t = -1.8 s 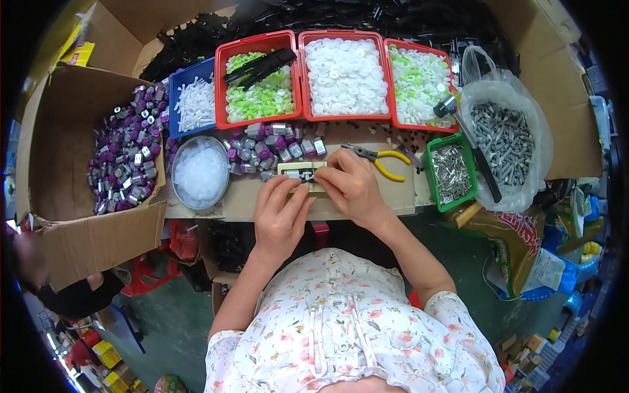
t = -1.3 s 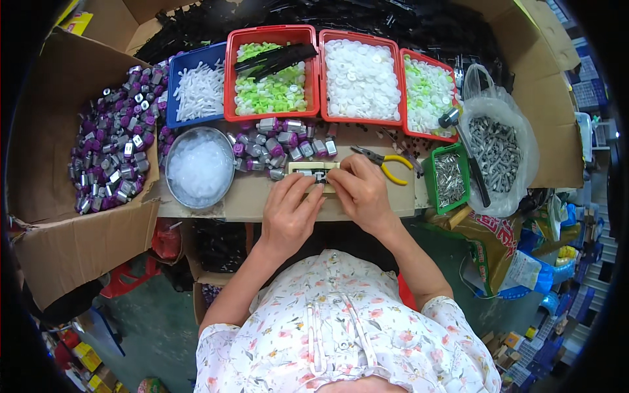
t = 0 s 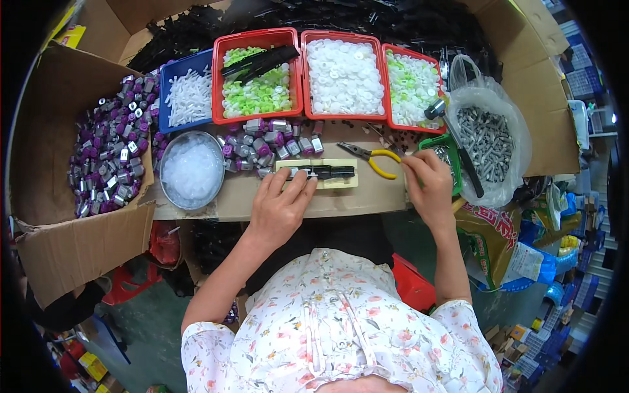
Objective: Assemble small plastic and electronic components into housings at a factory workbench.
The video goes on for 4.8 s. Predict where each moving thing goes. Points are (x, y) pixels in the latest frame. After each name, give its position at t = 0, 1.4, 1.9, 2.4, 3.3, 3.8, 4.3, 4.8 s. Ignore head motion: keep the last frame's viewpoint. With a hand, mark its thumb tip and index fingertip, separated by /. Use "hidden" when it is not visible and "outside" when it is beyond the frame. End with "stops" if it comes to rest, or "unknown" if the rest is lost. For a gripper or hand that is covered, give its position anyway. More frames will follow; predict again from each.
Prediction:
small white gear: hidden hidden hidden (396, 114) (367, 156) (351, 174) (340, 181) (325, 174)
thin metal pin: hidden hidden hidden (419, 152) (373, 158) (353, 169) (342, 175) (326, 171)
left hand: (302, 195)/(312, 180) (324, 181)/(333, 167) (403, 114)/(404, 112) (398, 117)/(392, 117) (364, 148)/(365, 152) (340, 166)/(345, 170) (342, 193)/(339, 156) (313, 190)/(310, 162)
right hand: (405, 169)/(403, 160) (439, 173)/(443, 168) (445, 171)/(448, 170) (428, 153)/(426, 150) (378, 160)/(383, 155) (365, 178)/(365, 168) (349, 185)/(351, 176) (334, 183)/(333, 174)

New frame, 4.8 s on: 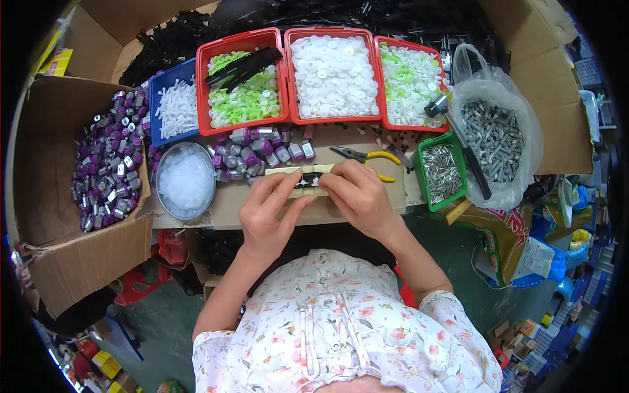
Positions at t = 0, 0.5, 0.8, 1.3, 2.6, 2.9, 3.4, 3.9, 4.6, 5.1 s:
grey plastic lever: hidden hidden hidden hidden hidden hidden (442, 124) (415, 134) (393, 147) (383, 149)
left hand: (305, 197)/(299, 169) (308, 204)/(309, 189) (306, 202)/(308, 189) (300, 203)/(307, 192) (204, 152)/(197, 139) (181, 116)/(181, 105) (168, 104)/(166, 105) (183, 113)/(180, 108) (181, 116)/(177, 113) (176, 101)/(170, 102)
right hand: (326, 190)/(324, 182) (324, 189)/(320, 180) (323, 186)/(317, 178) (319, 193)/(310, 179) (484, 124)/(486, 122) (495, 119)/(493, 115) (449, 125)/(443, 113) (427, 131)/(421, 113) (403, 153)/(402, 138) (391, 153)/(391, 140)

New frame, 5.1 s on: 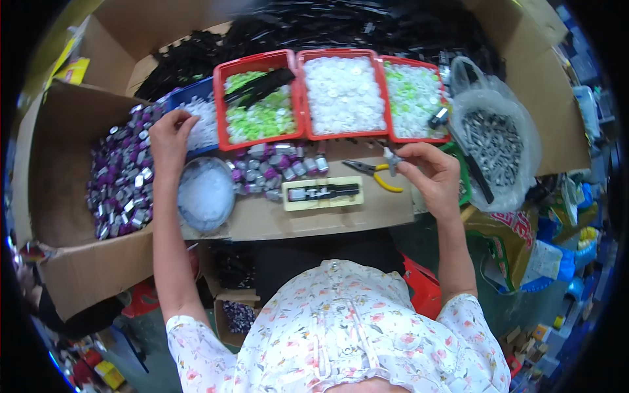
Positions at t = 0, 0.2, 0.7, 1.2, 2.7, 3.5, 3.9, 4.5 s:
grey plastic lever: (391, 161) (395, 164) (389, 166) (378, 170) (348, 179) (338, 191) (339, 200) (335, 211)
white plastic link: hidden (202, 114) (204, 160) (202, 172) (322, 197) (317, 197) (321, 198) (317, 193)
left hand: (195, 117)/(189, 118) (200, 114)/(196, 115) (199, 165)/(199, 158) (200, 176)/(197, 170) (313, 201)/(308, 192) (306, 196)/(304, 189) (311, 194)/(311, 188) (326, 208)/(328, 200)
right hand: (399, 165)/(398, 152) (401, 169)/(401, 156) (398, 168)/(397, 156) (388, 174)/(386, 161) (359, 185)/(358, 171) (352, 203)/(352, 176) (351, 206)/(350, 192) (346, 210)/(342, 204)

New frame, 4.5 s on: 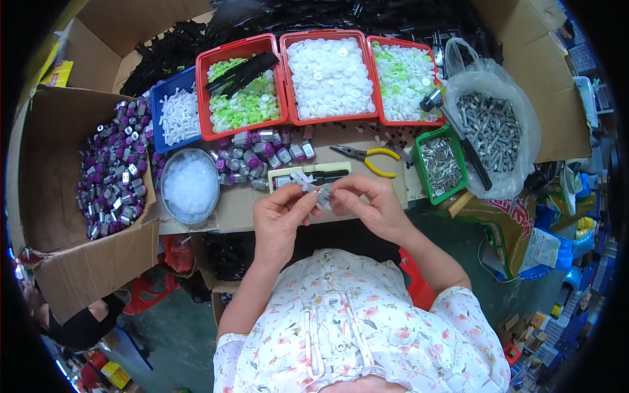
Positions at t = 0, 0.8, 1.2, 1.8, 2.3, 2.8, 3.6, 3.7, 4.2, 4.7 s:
grey plastic lever: (323, 198) (328, 209) (323, 196) (325, 195) (313, 192) (312, 191) (323, 197) stops
white plastic link: (304, 181) (315, 185) (304, 178) (303, 184) (292, 180) (289, 177) (302, 194) (303, 194) (305, 194) (300, 192)
left hand: (313, 196)/(316, 187) (320, 199)/(325, 196) (314, 191)/(317, 189) (317, 196)/(319, 191) (303, 188)/(309, 184) (302, 187)/(307, 184) (322, 204)/(316, 195) stops
right hand: (335, 197)/(330, 191) (329, 208)/(340, 207) (332, 205)/(336, 189) (331, 208)/(339, 182) (377, 175)/(382, 167) (360, 185)/(368, 167) (324, 208)/(324, 187) (324, 208)/(323, 186) (322, 211)/(320, 189) (320, 210)/(329, 194)

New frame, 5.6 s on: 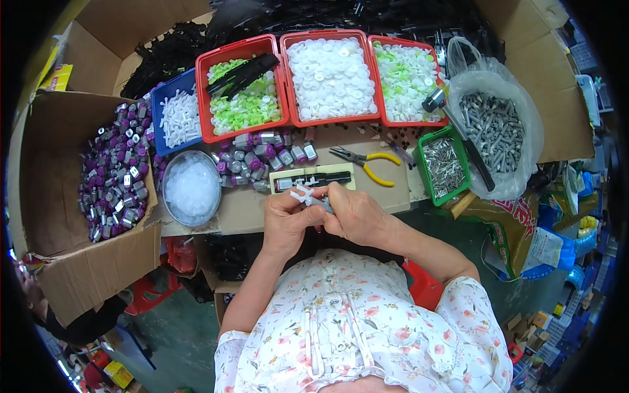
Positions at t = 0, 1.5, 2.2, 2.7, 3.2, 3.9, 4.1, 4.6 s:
grey plastic lever: (323, 204) (334, 189) (339, 185) (335, 178) stops
white plastic link: (304, 196) (315, 187) (320, 185) (318, 179) (314, 178) hidden hidden hidden
left hand: (322, 209)/(322, 186) (303, 186)/(306, 177) (312, 190)/(311, 177) (311, 196)/(312, 184) (309, 195)/(313, 182) (307, 196)/(320, 178) (312, 192)/(318, 176) (301, 195)/(303, 183)
right hand: (320, 214)/(321, 194) (342, 203)/(338, 176) (352, 202)/(351, 181) (353, 188)/(351, 175) (347, 192)/(343, 170) (352, 177)/(347, 161) (341, 110)/(335, 91) (371, 6)/(364, 4)

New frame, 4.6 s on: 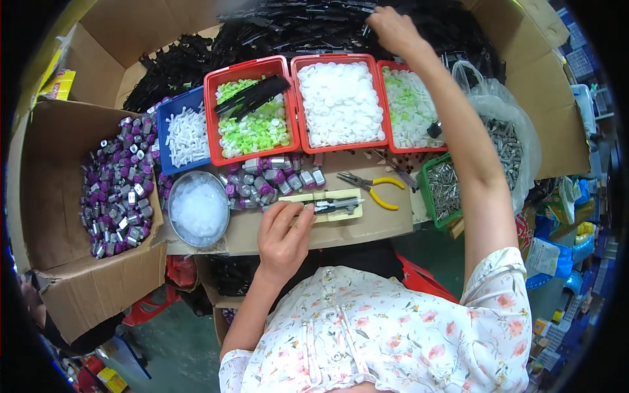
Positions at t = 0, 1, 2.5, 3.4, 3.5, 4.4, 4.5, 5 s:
black plastic housing cover: hidden (352, 135) (335, 178) (316, 204) (317, 204) (328, 203) stops
small black-handled hammer: (441, 137) (441, 137) (441, 137) (441, 137) (441, 137) (441, 137) (441, 137) (473, 162)
left hand: (309, 218)/(312, 207) (298, 195)/(281, 162) (311, 218)/(312, 204) (272, 224)/(272, 214) (274, 222)/(274, 213) (317, 217)/(320, 203) (315, 217)/(319, 203) (306, 212)/(316, 201)
right hand: (377, 26)/(371, 23) (383, 110)/(374, 103) (352, 194)/(354, 174) (338, 212)/(335, 195) (338, 211)/(335, 194) (343, 212)/(338, 193) (363, 198)/(362, 179) (464, 160)/(467, 148)

